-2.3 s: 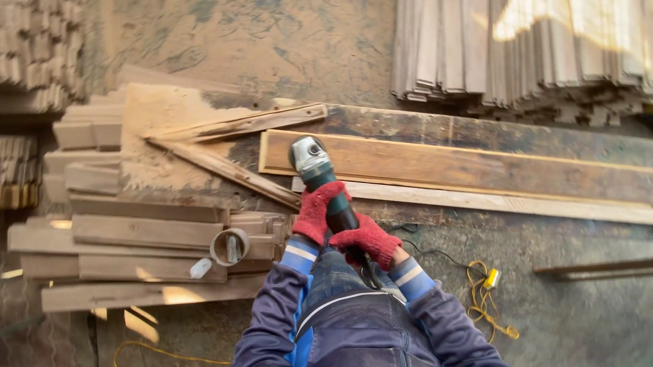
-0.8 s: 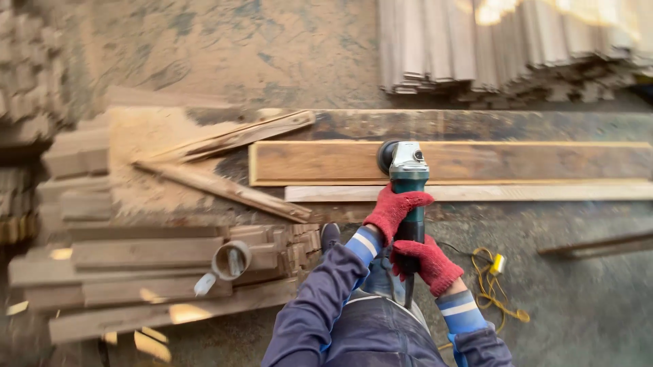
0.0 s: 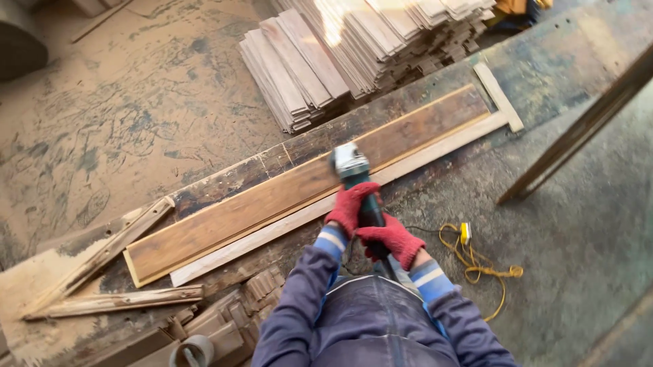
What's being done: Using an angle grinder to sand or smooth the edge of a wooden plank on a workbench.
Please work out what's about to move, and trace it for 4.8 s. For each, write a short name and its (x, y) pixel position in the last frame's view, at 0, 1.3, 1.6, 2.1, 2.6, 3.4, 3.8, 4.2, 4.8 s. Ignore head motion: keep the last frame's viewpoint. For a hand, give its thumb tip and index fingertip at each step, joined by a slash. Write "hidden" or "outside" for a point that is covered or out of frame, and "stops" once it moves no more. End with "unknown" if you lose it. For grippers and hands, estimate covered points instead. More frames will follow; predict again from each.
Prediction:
teal and silver angle grinder: (358, 186) (407, 166) (395, 166) (305, 200) (348, 181) (412, 155) (443, 147) (380, 163) (320, 189)
left hand: (344, 186)/(370, 187) (420, 168)/(418, 165) (415, 171)/(400, 172) (321, 191)/(310, 197) (369, 178)/(357, 177) (433, 162)/(417, 160) (472, 149)/(447, 149) (399, 163)/(381, 163) (339, 181)/(328, 184)
right hand: (358, 233)/(367, 228) (409, 208)/(414, 205) (399, 214)/(403, 209) (332, 244)/(335, 229) (365, 224)/(370, 216) (419, 199)/(425, 197) (443, 190)/(446, 189) (393, 208)/(396, 203) (342, 229)/(346, 221)

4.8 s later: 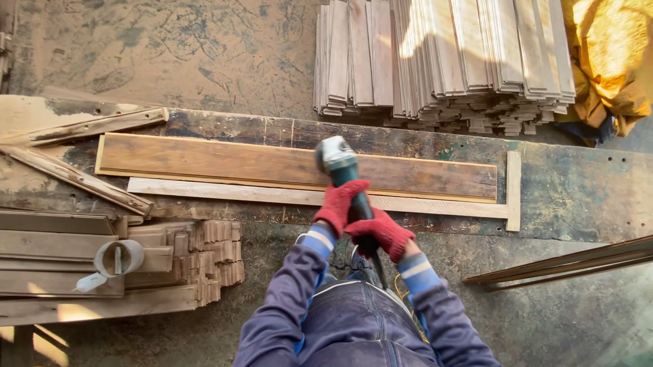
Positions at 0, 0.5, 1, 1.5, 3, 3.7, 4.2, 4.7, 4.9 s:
teal and silver angle grinder: (346, 180) (331, 184) (418, 192) (378, 190) (392, 185) (311, 177) (368, 180) (313, 179) (359, 181)
left hand: (367, 182)/(355, 179) (352, 185)/(340, 184) (441, 206)/(422, 196) (405, 199)/(389, 195) (415, 196)/(400, 186) (336, 180)/(324, 177) (393, 187)/(378, 177) (334, 183)/(324, 181) (379, 189)/(366, 179)
right hand: (346, 228)/(354, 223) (336, 233)/(345, 224) (400, 238)/(407, 239) (378, 241)/(386, 236) (379, 232)/(388, 231) (313, 228)/(324, 222) (359, 230)/(367, 231) (317, 230)/(327, 224) (352, 233)/(362, 232)

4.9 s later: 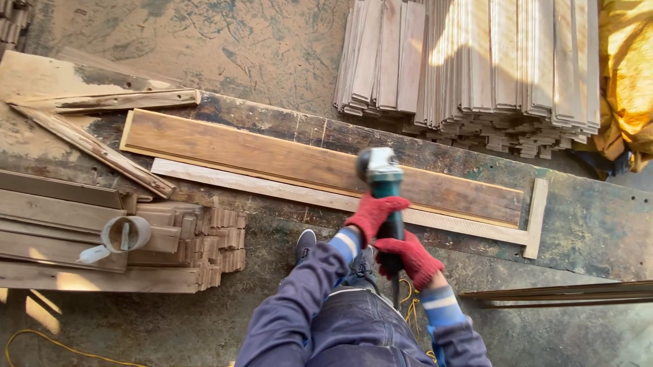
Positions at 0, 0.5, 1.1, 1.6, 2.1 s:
teal and silver angle grinder: (386, 193) (396, 205) (401, 204) (422, 216) (345, 204)
left hand: (406, 203)/(392, 191) (422, 222)/(404, 208) (419, 216)/(409, 210) (444, 236)/(426, 221) (365, 215)/(353, 207)
right hand: (375, 245)/(383, 244) (381, 258)/(387, 257) (380, 245)/(386, 240) (397, 259)/(401, 252) (340, 255)/(348, 248)

